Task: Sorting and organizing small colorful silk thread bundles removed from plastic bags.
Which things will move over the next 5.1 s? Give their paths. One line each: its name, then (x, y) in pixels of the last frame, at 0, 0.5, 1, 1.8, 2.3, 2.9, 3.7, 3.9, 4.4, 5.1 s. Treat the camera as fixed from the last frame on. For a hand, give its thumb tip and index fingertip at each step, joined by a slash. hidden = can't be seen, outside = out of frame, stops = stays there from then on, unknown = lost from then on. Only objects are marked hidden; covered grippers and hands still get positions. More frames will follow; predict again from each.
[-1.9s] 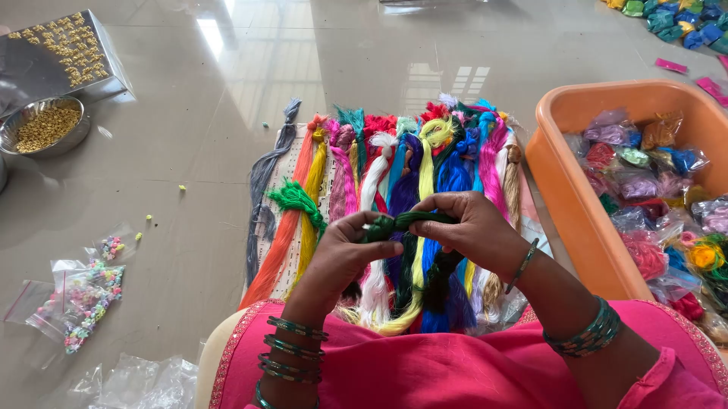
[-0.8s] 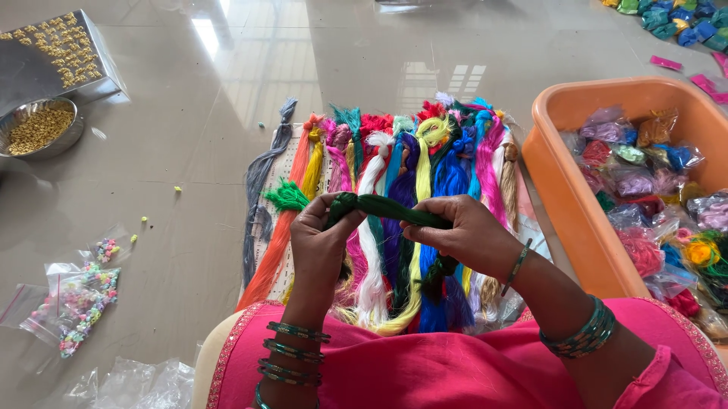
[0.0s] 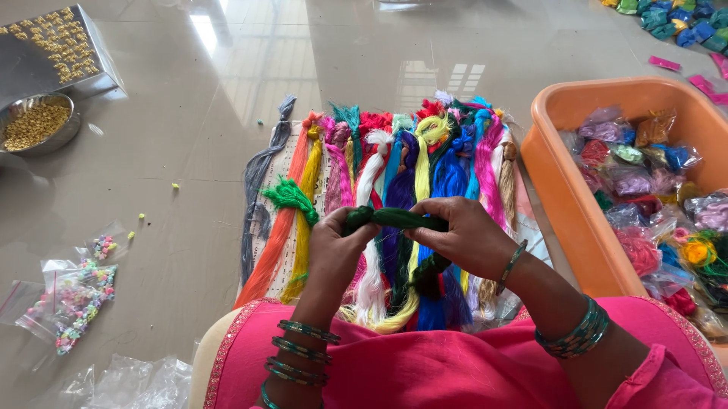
dark green silk thread bundle: (392, 218) (400, 220) (401, 213) (407, 222) (416, 231) (407, 209) (401, 203) stops
left hand: (377, 224)/(373, 220) (397, 231)/(397, 228) (371, 225)/(372, 226) (362, 242)/(333, 214) (422, 254)/(424, 237) (388, 218)/(400, 227) (393, 216)/(387, 204) stops
right hand: (413, 235)/(407, 230) (417, 224)/(411, 216) (437, 224)/(426, 211) (445, 208)/(440, 194) (428, 240)/(410, 220) (437, 206)/(424, 196) (430, 199)/(422, 188) (421, 203)/(415, 198) (414, 207)/(409, 192) (413, 208)/(412, 202)

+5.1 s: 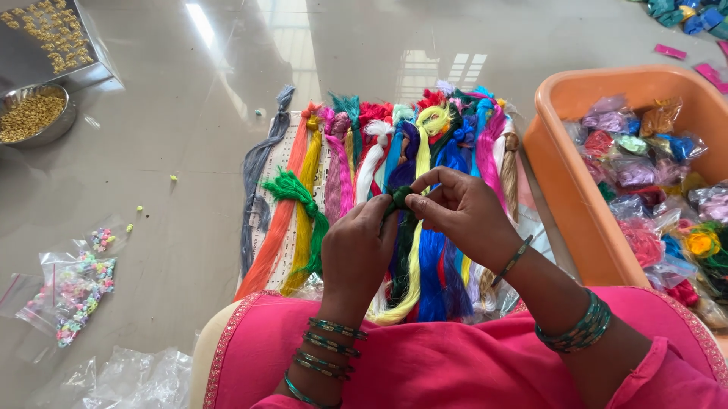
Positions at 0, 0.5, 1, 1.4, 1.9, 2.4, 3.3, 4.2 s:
dark green silk thread bundle: (399, 199) (396, 200) (395, 195) (394, 191) (381, 186) (359, 199) (353, 221) (378, 219)
left hand: (395, 213)/(388, 200) (392, 210)/(384, 203) (389, 206)/(383, 198) (387, 204)/(378, 193) (372, 198)/(365, 191) (357, 204)/(347, 202) (348, 222)/(336, 220) (375, 223)/(362, 220)
right hand: (413, 200)/(412, 194) (410, 220)/(410, 201) (431, 186)/(439, 185) (478, 144)/(477, 171) (594, 194)/(607, 198) (460, 369)/(467, 363) (472, 354)/(485, 336) (472, 348)/(492, 351)

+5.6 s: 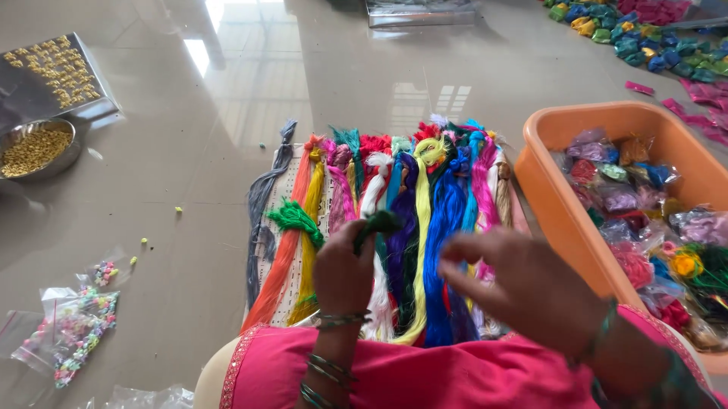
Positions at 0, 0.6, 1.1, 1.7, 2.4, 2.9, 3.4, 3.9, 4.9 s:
dark green silk thread bundle: (379, 223) (405, 227) (405, 227) (403, 235) (407, 244) (404, 255) (390, 258) (394, 260) (391, 253)
left hand: (372, 231)/(366, 223) (402, 248)/(396, 227) (404, 249)/(400, 230) (405, 252)/(393, 227) (404, 251)/(399, 227) (401, 258)/(396, 258) (399, 261)/(381, 265) (391, 260)/(389, 263) (387, 251)/(388, 249)
right hand: (440, 275)/(444, 263) (419, 240)/(419, 221) (414, 246)/(422, 221) (415, 251)/(418, 229) (416, 257)/(417, 240) (412, 264)/(408, 251) (399, 280)/(397, 255) (403, 270)/(399, 252) (400, 266)/(400, 246)

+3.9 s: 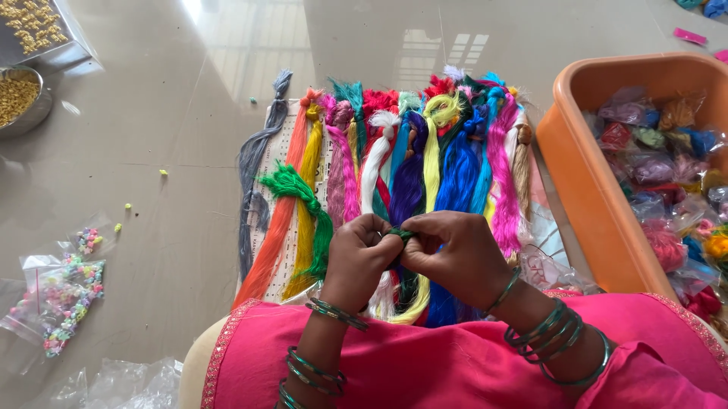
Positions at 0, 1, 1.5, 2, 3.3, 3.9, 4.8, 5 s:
left hand: (395, 237)/(393, 240) (391, 227)/(392, 225) (395, 226)/(399, 229) (402, 238)/(397, 224) (387, 223)/(387, 221) (384, 219)/(392, 219) (383, 218)/(393, 220) (384, 225)/(390, 232)
right hand: (408, 247)/(404, 229) (405, 244)/(406, 222) (426, 223)/(412, 223) (418, 226)/(416, 210) (412, 240)/(400, 209) (422, 222)/(412, 213) (423, 220)/(408, 217) (420, 220)/(403, 222)

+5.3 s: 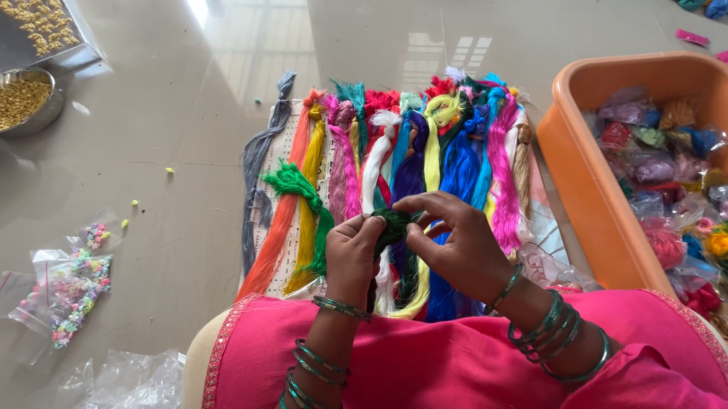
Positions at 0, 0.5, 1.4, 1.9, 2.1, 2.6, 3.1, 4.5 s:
dark green silk thread bundle: (391, 226) (388, 231) (400, 229) (397, 225) (403, 228) (387, 229) (401, 229) (413, 215)
left hand: (378, 216)/(388, 227) (372, 217)/(378, 224) (374, 215)/(383, 235) (365, 213)/(375, 223) (369, 211)/(378, 220) (367, 210)/(376, 224) (372, 211)/(378, 228) (382, 211)/(414, 242)
right hand: (409, 232)/(396, 206) (402, 235)/(399, 226) (397, 248)/(400, 231) (423, 212)/(411, 213) (437, 205)/(424, 214) (413, 217)/(403, 201) (436, 196)/(420, 199) (463, 188)/(448, 165)

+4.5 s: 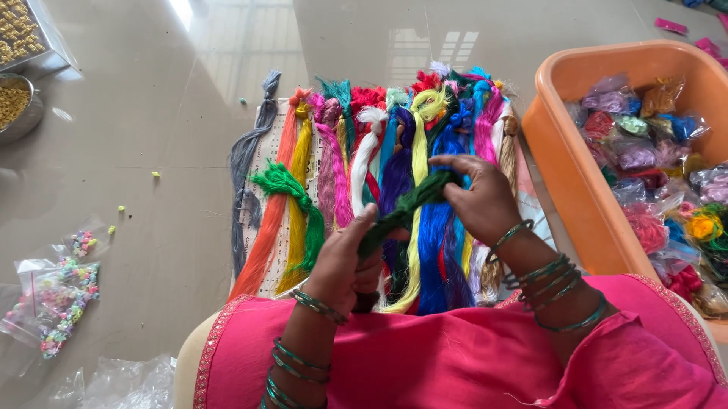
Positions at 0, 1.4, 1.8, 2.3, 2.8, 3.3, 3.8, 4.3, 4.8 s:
dark green silk thread bundle: (400, 212) (422, 227) (391, 247) (347, 212) (330, 242) (370, 212) (451, 156) (455, 167) (415, 151)
left hand: (369, 209)/(402, 239) (413, 254)/(411, 262) (373, 226)/(389, 230) (317, 191)/(341, 180) (230, 205)/(239, 196) (257, 213)/(261, 201) (277, 212)/(278, 213) (307, 207)/(305, 193) (374, 176)/(375, 148)
right hand: (448, 183)/(433, 161) (445, 169)/(430, 164) (516, 116)/(515, 111) (363, 303)/(343, 257) (386, 247)/(367, 233) (458, 176)/(439, 164) (516, 124)/(496, 96) (507, 143)/(487, 111) (525, 116)/(512, 89)

